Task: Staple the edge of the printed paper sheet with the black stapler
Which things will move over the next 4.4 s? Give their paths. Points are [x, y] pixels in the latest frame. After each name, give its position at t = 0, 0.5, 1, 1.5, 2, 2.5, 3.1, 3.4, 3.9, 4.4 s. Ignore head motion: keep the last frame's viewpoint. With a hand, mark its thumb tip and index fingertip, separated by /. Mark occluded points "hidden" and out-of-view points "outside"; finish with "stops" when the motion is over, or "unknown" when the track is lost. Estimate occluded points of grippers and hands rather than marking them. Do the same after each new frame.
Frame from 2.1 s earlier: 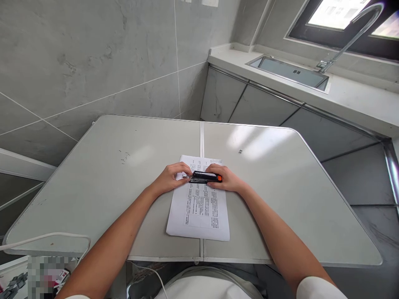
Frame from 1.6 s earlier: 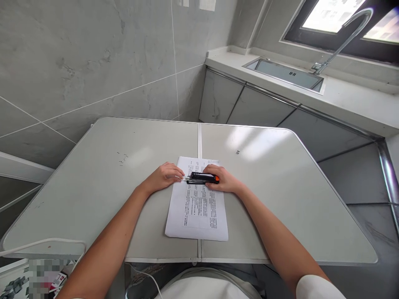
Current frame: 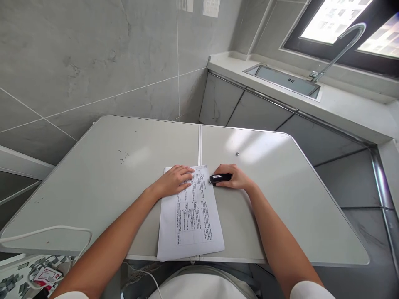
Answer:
black stapler with orange button: [221, 178] [218, 176] [218, 175] [215, 174] [214, 175] [214, 175] [214, 175] [210, 175] [218, 164] [173, 199]
printed white paper sheet: [190, 212] [182, 219] stops
left hand: [190, 184]/[193, 182] [193, 191]/[202, 182] [192, 193]/[207, 182] [193, 195]/[208, 184] unknown
right hand: [217, 185]/[215, 178] [213, 179]/[211, 172] [211, 179]/[208, 169] [210, 177]/[204, 168] [209, 176]/[203, 170] [209, 176]/[203, 169] [210, 176]/[203, 172] [208, 175]/[201, 173] [220, 168]/[222, 168] [174, 207]/[178, 206]

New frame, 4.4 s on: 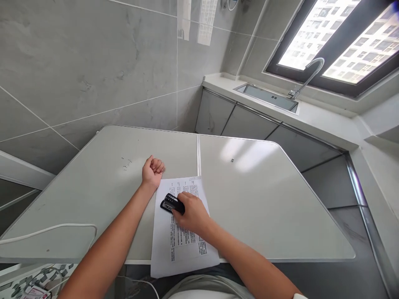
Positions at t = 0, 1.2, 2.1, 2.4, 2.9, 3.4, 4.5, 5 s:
black stapler with orange button: [174, 204] [226, 198] [235, 200] [235, 200] [230, 203] [207, 211] [179, 207] [179, 207]
printed white paper sheet: [183, 226] [227, 215] [237, 213] [237, 213] [231, 216] [206, 224] [176, 220] [176, 220]
small silver staple strip: [232, 160] [232, 160] [232, 160] [232, 160] [232, 160] [232, 160] hidden [174, 159]
right hand: [176, 210]/[181, 209] [226, 202]/[225, 189] [247, 175]/[252, 182] [247, 174]/[252, 182] [221, 187]/[215, 177] [196, 193]/[189, 183] [234, 164]/[228, 162] [176, 161]/[172, 158]

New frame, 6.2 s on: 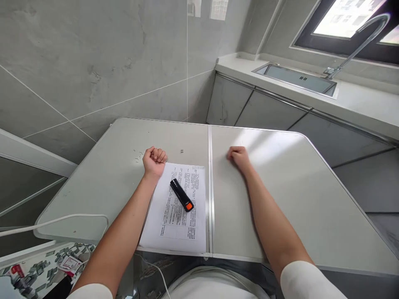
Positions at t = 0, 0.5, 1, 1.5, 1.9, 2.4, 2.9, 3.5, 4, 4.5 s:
black stapler with orange button: [181, 195] [181, 195] [181, 195] [181, 195] [181, 195] [192, 194] [206, 191] [209, 179] [212, 177] [214, 176]
printed white paper sheet: [178, 207] [178, 207] [178, 207] [180, 209] [178, 209] [187, 207] [202, 203] [206, 203] [217, 199] [219, 199]
left hand: [156, 147]/[153, 159] [158, 147]/[154, 159] [179, 154]/[176, 163] [191, 168]/[190, 170] [186, 166]/[190, 166] [180, 161]/[185, 160] [189, 172]/[194, 174] [194, 188]/[199, 173] [201, 186]/[202, 176] [199, 183]/[198, 179]
right hand: [231, 156]/[230, 158] [237, 153]/[235, 153] [238, 155]/[236, 156] [236, 157]/[234, 159] [212, 179]/[210, 175] [210, 189]/[210, 191] [226, 184]/[228, 187] [212, 183]/[212, 178] [215, 180]/[212, 174] [232, 171]/[230, 182]

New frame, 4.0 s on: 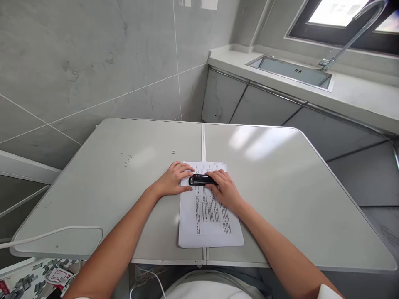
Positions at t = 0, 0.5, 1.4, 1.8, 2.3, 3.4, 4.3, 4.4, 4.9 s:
black stapler with orange button: [204, 180] [206, 180] [204, 181] [204, 181] [204, 180] [205, 189] stops
left hand: [193, 190]/[195, 179] [192, 186]/[190, 182] [192, 190]/[193, 179] [167, 152]/[191, 162] [176, 160]/[191, 165] [186, 175]/[187, 168] [180, 176]/[187, 176] [179, 164]/[180, 170] [179, 164]/[180, 154]
right hand: [207, 183]/[204, 176] [224, 173]/[223, 184] [205, 184]/[204, 178] [210, 188]/[202, 189] [211, 187]/[203, 187] [208, 189]/[205, 182] [203, 196]/[191, 190] [218, 180]/[215, 168] [245, 162]/[244, 155]

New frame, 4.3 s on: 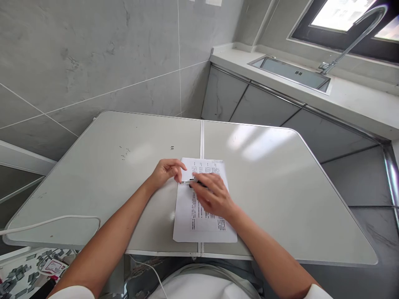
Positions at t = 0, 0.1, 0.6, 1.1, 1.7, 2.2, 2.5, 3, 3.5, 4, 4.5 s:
black stapler with orange button: [201, 181] [201, 181] [201, 181] [201, 181] [201, 181] [208, 181] [208, 179] [210, 175] stops
small silver staple strip: [172, 148] [172, 148] [172, 147] hidden hidden hidden [175, 160] [180, 164] [193, 176] [192, 177] hidden
left hand: [179, 170]/[186, 170] [178, 159]/[179, 164] [178, 159]/[179, 150] [172, 157]/[179, 157] [177, 157]/[179, 161] [179, 158]/[182, 161] [177, 156]/[178, 162] [186, 167]/[187, 164] [193, 180]/[193, 177] [192, 180]/[192, 178] [188, 181]/[190, 180]
right hand: [200, 190]/[190, 184] [216, 176]/[214, 164] [243, 159]/[242, 153] [232, 163]/[231, 154] [235, 161]/[233, 154] [207, 187]/[201, 174] [205, 184]/[200, 173] [207, 179]/[203, 169] stops

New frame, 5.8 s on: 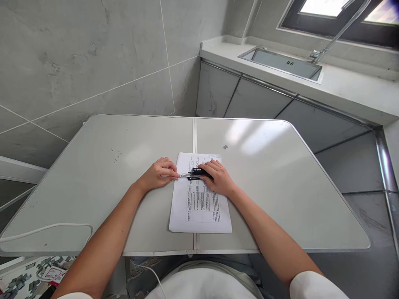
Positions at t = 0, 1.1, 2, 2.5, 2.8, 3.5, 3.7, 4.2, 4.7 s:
black stapler with orange button: [203, 174] [202, 173] [202, 173] [194, 185] [193, 183] [219, 165] [220, 167] [213, 170] [210, 172]
printed white paper sheet: [199, 194] [199, 194] [199, 194] [199, 194] [199, 194] [194, 202] [192, 205] [182, 209] [175, 212]
left hand: [179, 178]/[180, 179] [183, 176]/[186, 177] [179, 178]/[181, 178] [186, 183]/[180, 184] [185, 179]/[182, 180] [186, 178]/[192, 171] [186, 181]/[192, 176] [192, 188]/[203, 175] [189, 186]/[199, 178]
right hand: [201, 176]/[197, 169] [201, 176]/[197, 169] [201, 176]/[198, 169] [196, 187]/[189, 181] [194, 186]/[187, 178] [216, 167]/[213, 160] [216, 168]/[213, 161] [212, 171]/[209, 164] [208, 173]/[206, 166]

